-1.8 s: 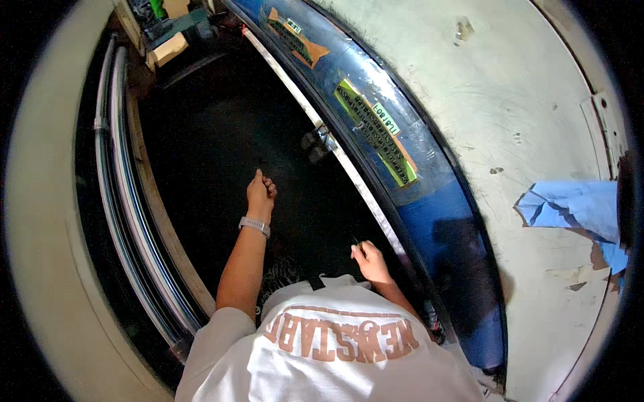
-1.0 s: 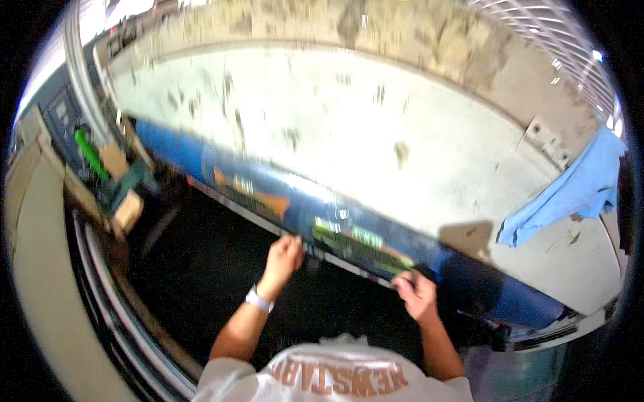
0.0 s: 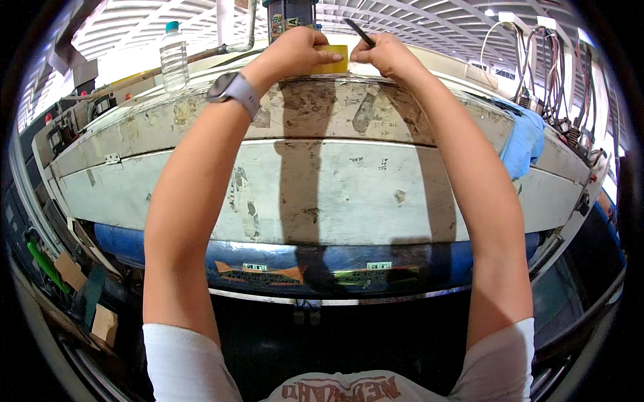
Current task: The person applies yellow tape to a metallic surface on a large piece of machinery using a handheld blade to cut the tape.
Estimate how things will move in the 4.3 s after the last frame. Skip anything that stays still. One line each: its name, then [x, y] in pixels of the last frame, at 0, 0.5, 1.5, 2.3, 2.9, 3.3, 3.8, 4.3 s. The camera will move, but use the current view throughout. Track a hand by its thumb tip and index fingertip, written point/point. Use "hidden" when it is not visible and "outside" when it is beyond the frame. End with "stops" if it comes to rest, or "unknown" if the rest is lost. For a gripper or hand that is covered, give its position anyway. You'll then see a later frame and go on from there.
yellow tape roll: [330, 59] [311, 140] [333, 140] [328, 262] [373, 328] [375, 307] [381, 293] [382, 291]
dark metal cutting blade: [360, 33] [345, 65] [343, 86] [381, 195] [400, 312] [423, 288] [427, 281] [425, 280]
left hand: [343, 58]/[326, 49] [332, 137]/[309, 123] [347, 103]/[336, 107] [347, 255]/[345, 235] [378, 332]/[385, 309] [381, 320]/[397, 296] [397, 307]/[404, 289] [401, 302]/[406, 283]
right hand: [350, 58]/[356, 59] [343, 83]/[349, 74] [357, 87]/[364, 81] [371, 217]/[367, 206] [388, 317]/[391, 311] [413, 287]/[417, 286] [417, 273]/[422, 274] [416, 271]/[422, 272]

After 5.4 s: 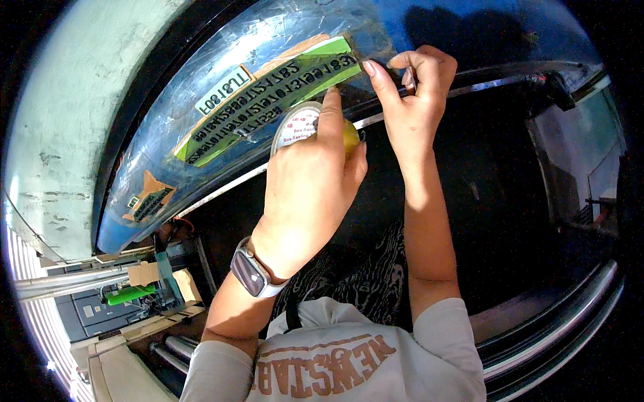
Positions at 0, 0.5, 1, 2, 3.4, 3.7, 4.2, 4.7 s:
yellow tape roll: [312, 133] [304, 134] [295, 140] [292, 141] [295, 140] [292, 142] [297, 152] [249, 180]
dark metal cutting blade: [411, 78] [406, 76] [397, 76] [409, 85] [412, 135] [411, 158] [387, 139] [351, 152]
left hand: [352, 150]/[329, 99] [350, 155]/[341, 117] [335, 156]/[326, 114] [332, 162]/[322, 118] [336, 161]/[322, 114] [333, 162]/[320, 117] [334, 194]/[328, 140] [281, 203]/[270, 166]
right hand: [363, 69]/[396, 60] [362, 66]/[393, 61] [360, 66]/[390, 62] [358, 75]/[414, 55] [397, 101]/[373, 87] [384, 120]/[362, 100] [372, 106]/[346, 90] [338, 121]/[318, 107]

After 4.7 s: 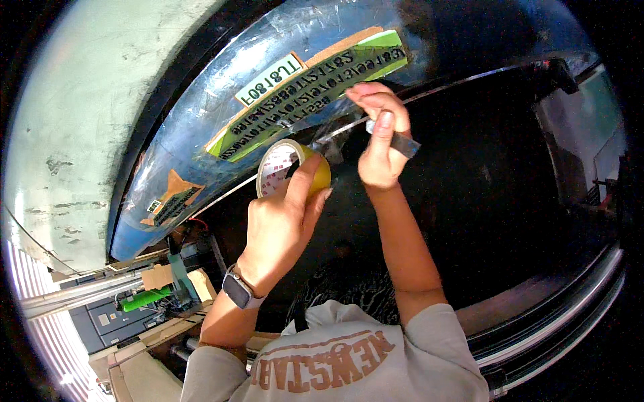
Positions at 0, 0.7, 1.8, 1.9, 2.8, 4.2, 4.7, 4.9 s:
yellow tape roll: [292, 173] [304, 171] [288, 188] [291, 197] [293, 211] [287, 211] [270, 220] [262, 218]
dark metal cutting blade: [399, 142] [381, 139] [439, 108] [428, 106] [381, 146] [389, 140] [371, 150] [337, 172]
left hand: [325, 194]/[314, 157] [325, 181]/[298, 130] [302, 196]/[286, 163] [303, 207]/[288, 176] [303, 222]/[288, 190] [294, 222]/[283, 196] [277, 225]/[266, 198] [267, 227]/[256, 195]
right hand: [385, 111]/[364, 98] [364, 145]/[375, 132] [408, 90]/[377, 86] [405, 89]/[372, 77] [373, 130]/[360, 105] [394, 121]/[375, 100] [369, 134]/[347, 123] [303, 191]/[302, 166]

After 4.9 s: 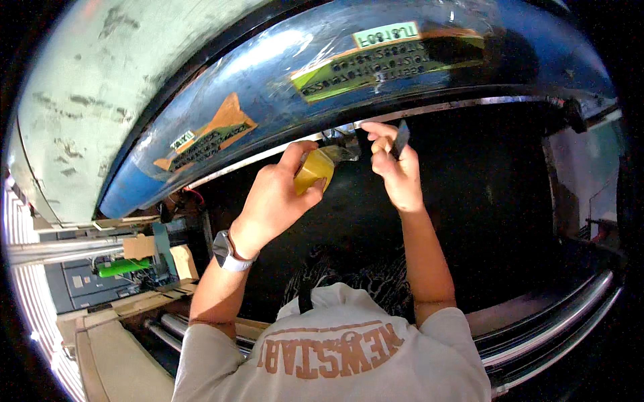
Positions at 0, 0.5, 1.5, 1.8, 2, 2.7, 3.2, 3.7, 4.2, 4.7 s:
yellow tape roll: [313, 172] [302, 173] [249, 126] [248, 122] [248, 123] [255, 126] stops
dark metal cutting blade: [401, 140] [393, 135] [401, 117] [400, 115] [398, 114] [405, 116] stops
left hand: [316, 183]/[312, 147] [300, 205]/[322, 135] [282, 158]/[296, 121] [283, 151]/[298, 118] [282, 148]/[296, 117] [290, 147]/[297, 113] [296, 146]/[297, 110] [287, 141]/[294, 114] [290, 143]/[293, 109] [288, 144]/[291, 105]
right hand: [366, 150]/[365, 129] [352, 140]/[359, 142] [368, 91]/[383, 96] [368, 90]/[385, 96] [367, 89]/[383, 95] [372, 90]/[386, 98] [374, 90]/[388, 96] [372, 91]/[386, 97] stops

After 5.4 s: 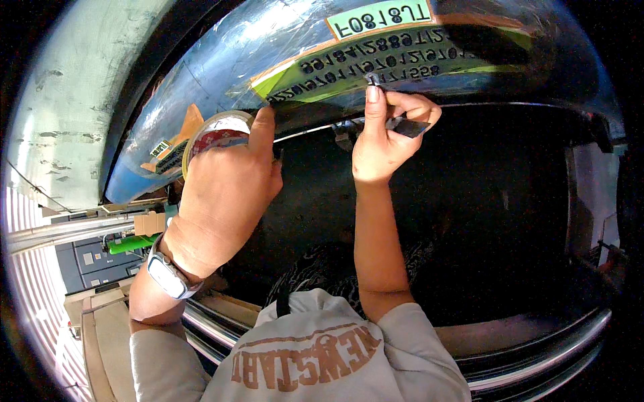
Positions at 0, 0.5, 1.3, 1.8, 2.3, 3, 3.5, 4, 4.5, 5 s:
yellow tape roll: [220, 141] [223, 140] [233, 140] [236, 141] [219, 134] [220, 134] [220, 139] [222, 228] [280, 257] [284, 264]
dark metal cutting blade: [408, 127] [414, 118] [477, 152] [331, 161] [325, 148] [301, 129] [322, 149] [287, 136] [333, 133] [298, 180]
left hand: [263, 165]/[265, 108] [267, 159]/[266, 108] [275, 155]/[275, 110] [281, 159]/[274, 125] [266, 149]/[248, 119] [263, 143]/[248, 119] [258, 142]/[249, 123] [271, 240]/[256, 218] [290, 266]/[278, 242] [290, 267]/[279, 244]
right hand: [363, 90]/[383, 99] [366, 88]/[399, 101] [481, 129]/[463, 109] [317, 129]/[285, 109] [298, 118]/[281, 107] [293, 140]/[299, 152] [314, 163]/[328, 178] [259, 123]/[243, 121] [305, 120]/[294, 120] [284, 210]/[284, 204]

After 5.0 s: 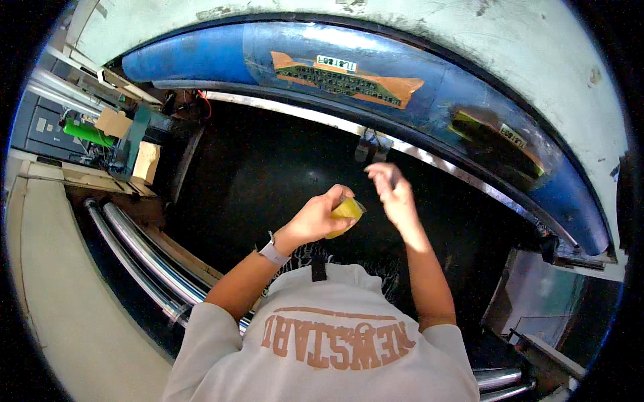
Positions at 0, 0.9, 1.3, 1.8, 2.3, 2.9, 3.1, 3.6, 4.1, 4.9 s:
yellow tape roll: [345, 216] [328, 195] [325, 187] [344, 192] [336, 170] [312, 129] [312, 113] [317, 114] [318, 111] [321, 110]
dark metal cutting blade: [411, 163] [343, 184] [354, 169] [365, 170] [363, 146] [344, 107] [340, 91] [341, 88] [346, 86] [346, 79]
left hand: [351, 220]/[351, 198] [337, 202]/[331, 173] [334, 185]/[340, 173] [346, 186]/[348, 174] [336, 173]/[336, 151] [315, 133]/[308, 108] [316, 115]/[305, 95] [324, 124]/[308, 96] [324, 115]/[304, 92] [324, 116]/[308, 89]
right hand: [376, 176]/[371, 172] [342, 187]/[344, 177] [346, 166]/[351, 162] [358, 175]/[360, 165] [353, 149]/[353, 141] [330, 109]/[332, 99] [326, 88]/[333, 78] [332, 82]/[336, 76] [335, 80]/[342, 71] [336, 76]/[345, 65]

